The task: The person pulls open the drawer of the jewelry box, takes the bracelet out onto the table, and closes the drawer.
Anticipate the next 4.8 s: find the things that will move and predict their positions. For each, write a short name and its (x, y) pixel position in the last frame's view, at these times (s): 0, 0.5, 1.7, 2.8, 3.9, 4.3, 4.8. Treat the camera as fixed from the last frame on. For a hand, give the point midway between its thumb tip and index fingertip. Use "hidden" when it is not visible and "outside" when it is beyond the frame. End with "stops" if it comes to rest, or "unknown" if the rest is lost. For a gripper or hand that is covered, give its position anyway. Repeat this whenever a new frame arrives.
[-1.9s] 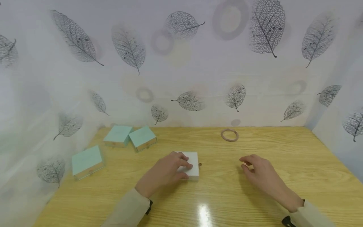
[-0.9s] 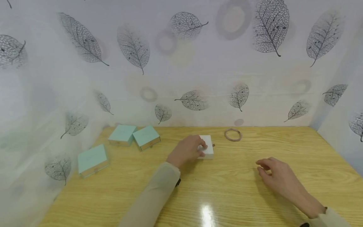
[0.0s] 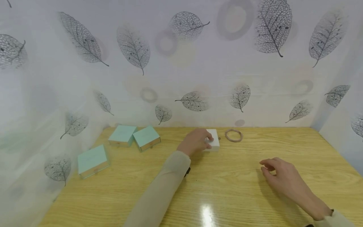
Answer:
white jewelry box: (209, 139) (212, 136) (214, 133) stops
mint green jewelry box: (147, 138) (147, 138) (147, 138) (147, 138) (147, 138) (154, 154) (158, 160)
left hand: (212, 144) (214, 141) (217, 138) (196, 142) (156, 152) (170, 165) (160, 163)

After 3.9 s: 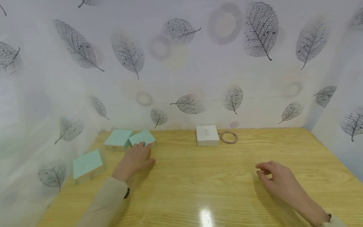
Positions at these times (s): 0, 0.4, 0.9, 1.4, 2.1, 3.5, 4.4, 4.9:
mint green jewelry box: (142, 141) (149, 157) (154, 162) (156, 168) (157, 169) (166, 174) (172, 176) (175, 178)
left hand: (152, 155) (166, 168) (155, 165) (159, 171) (160, 172) (169, 178) (176, 181) (178, 182)
right hand: (257, 170) (255, 170) (251, 171) (246, 172) (241, 174) (196, 175) (188, 181) (189, 179)

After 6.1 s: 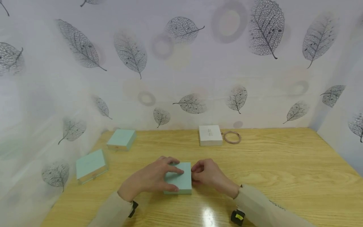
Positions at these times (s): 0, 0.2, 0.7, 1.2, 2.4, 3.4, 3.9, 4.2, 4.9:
black-lined jewelry box drawer: hidden hidden hidden (192, 177) (194, 178) (195, 178) (197, 177) (198, 178) (201, 177)
right hand: (192, 175) (192, 174) (192, 174) (193, 174) (198, 174) (202, 175) (204, 175) (207, 175) (213, 176)

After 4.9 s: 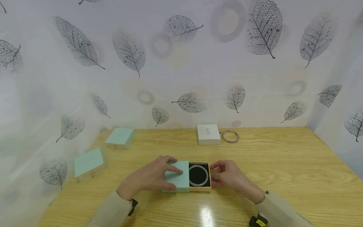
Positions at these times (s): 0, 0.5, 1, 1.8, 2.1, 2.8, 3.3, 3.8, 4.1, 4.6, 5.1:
pale translucent bracelet: (198, 175) (198, 175) (198, 175) (198, 175) (198, 175) (203, 174) (205, 169) (201, 152) (199, 146) (193, 146) (186, 144)
right hand: (210, 174) (213, 174) (216, 174) (218, 173) (215, 169) (211, 171) (210, 162) (208, 147) (205, 142) (196, 143) (191, 143)

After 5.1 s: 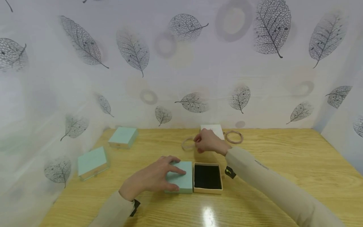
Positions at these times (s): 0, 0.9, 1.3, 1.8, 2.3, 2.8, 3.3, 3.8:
right hand: (195, 144) (199, 146) (199, 145) (197, 147) (213, 157) (223, 174) (219, 174) (217, 173)

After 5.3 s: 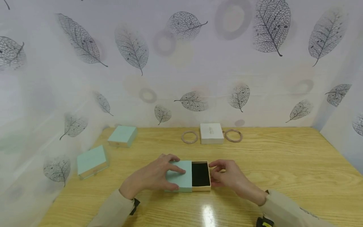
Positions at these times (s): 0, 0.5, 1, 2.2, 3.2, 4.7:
right hand: (210, 171) (208, 171) (205, 172) (202, 172) (200, 172) (193, 172)

